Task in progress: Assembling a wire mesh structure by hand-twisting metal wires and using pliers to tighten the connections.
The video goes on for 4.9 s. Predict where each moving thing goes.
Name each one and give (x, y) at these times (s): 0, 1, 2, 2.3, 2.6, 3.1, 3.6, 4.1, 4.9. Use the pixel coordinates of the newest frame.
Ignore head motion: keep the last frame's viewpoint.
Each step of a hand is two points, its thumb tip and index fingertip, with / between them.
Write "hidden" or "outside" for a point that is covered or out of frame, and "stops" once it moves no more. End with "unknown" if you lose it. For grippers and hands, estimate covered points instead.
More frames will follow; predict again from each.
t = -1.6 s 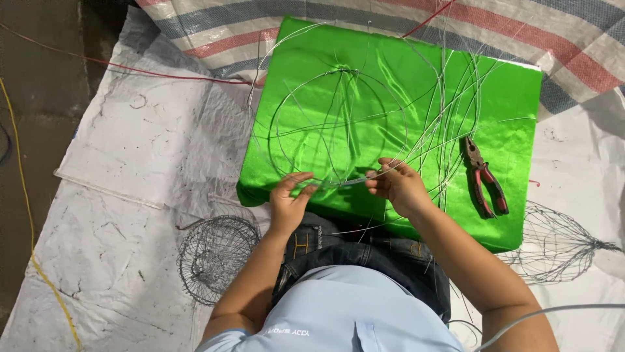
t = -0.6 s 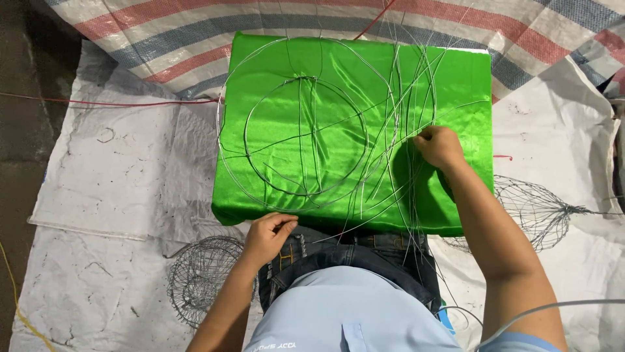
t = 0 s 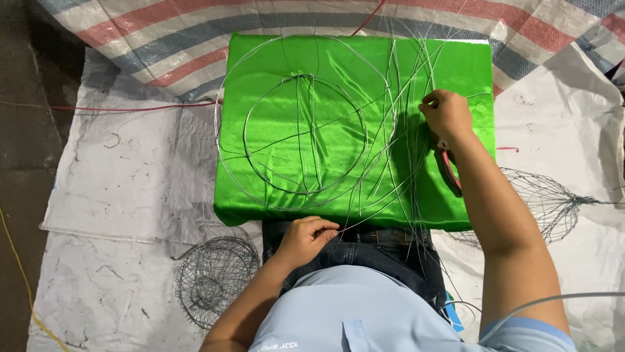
thin wire strand: (426, 117) (416, 133) (415, 134) (384, 162) (359, 173) (498, 58) (536, 110) (487, 148) (416, 102)
left hand: (334, 230)/(336, 228) (350, 231)/(347, 229) (345, 239)/(349, 233) (315, 243)/(321, 237) (287, 247)/(297, 241) (253, 230)/(260, 219) (301, 234)/(307, 222) (348, 204)/(351, 199) (351, 198)/(350, 196)
right hand: (424, 109)/(425, 103) (413, 141)/(416, 140) (424, 114)/(425, 112) (403, 153)/(396, 140) (413, 140)/(408, 145) (549, 116)/(548, 114) (581, 129)/(582, 125) (570, 145)/(572, 146) (428, 93)/(427, 91)

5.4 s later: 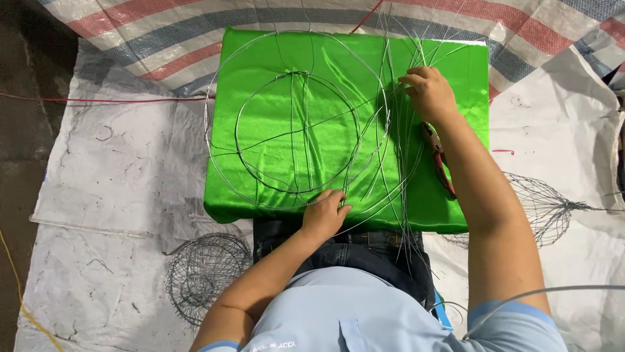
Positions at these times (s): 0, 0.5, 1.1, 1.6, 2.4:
round wire hoop frame: (298, 125) (298, 125) (298, 125) (300, 112) (309, 114)
thin wire strand: (391, 103) (390, 106) (450, 107) (369, 119) (303, 112)
left hand: (348, 207)/(343, 201) (349, 211)/(345, 202) (236, 215)/(237, 203) (217, 129)/(213, 118) (252, 101)/(252, 98)
right hand: (403, 90)/(402, 82) (400, 94)/(398, 93) (516, 103)/(509, 106) (425, 150)/(419, 144) (357, 146)/(352, 134)

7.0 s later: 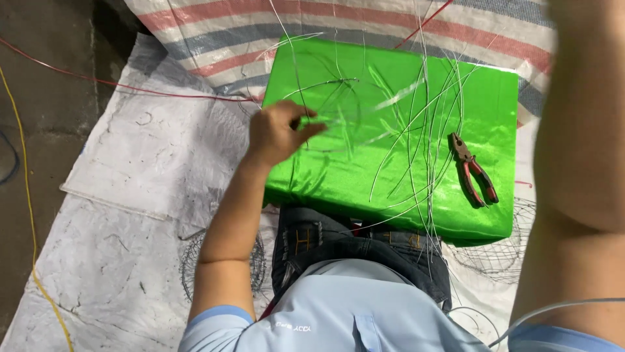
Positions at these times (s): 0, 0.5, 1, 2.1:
round wire hoop frame: (337, 103) (320, 83) (325, 93) (331, 118)
left hand: (323, 127)/(313, 118) (288, 87)/(267, 95) (290, 100)/(272, 103) (303, 163)/(290, 161)

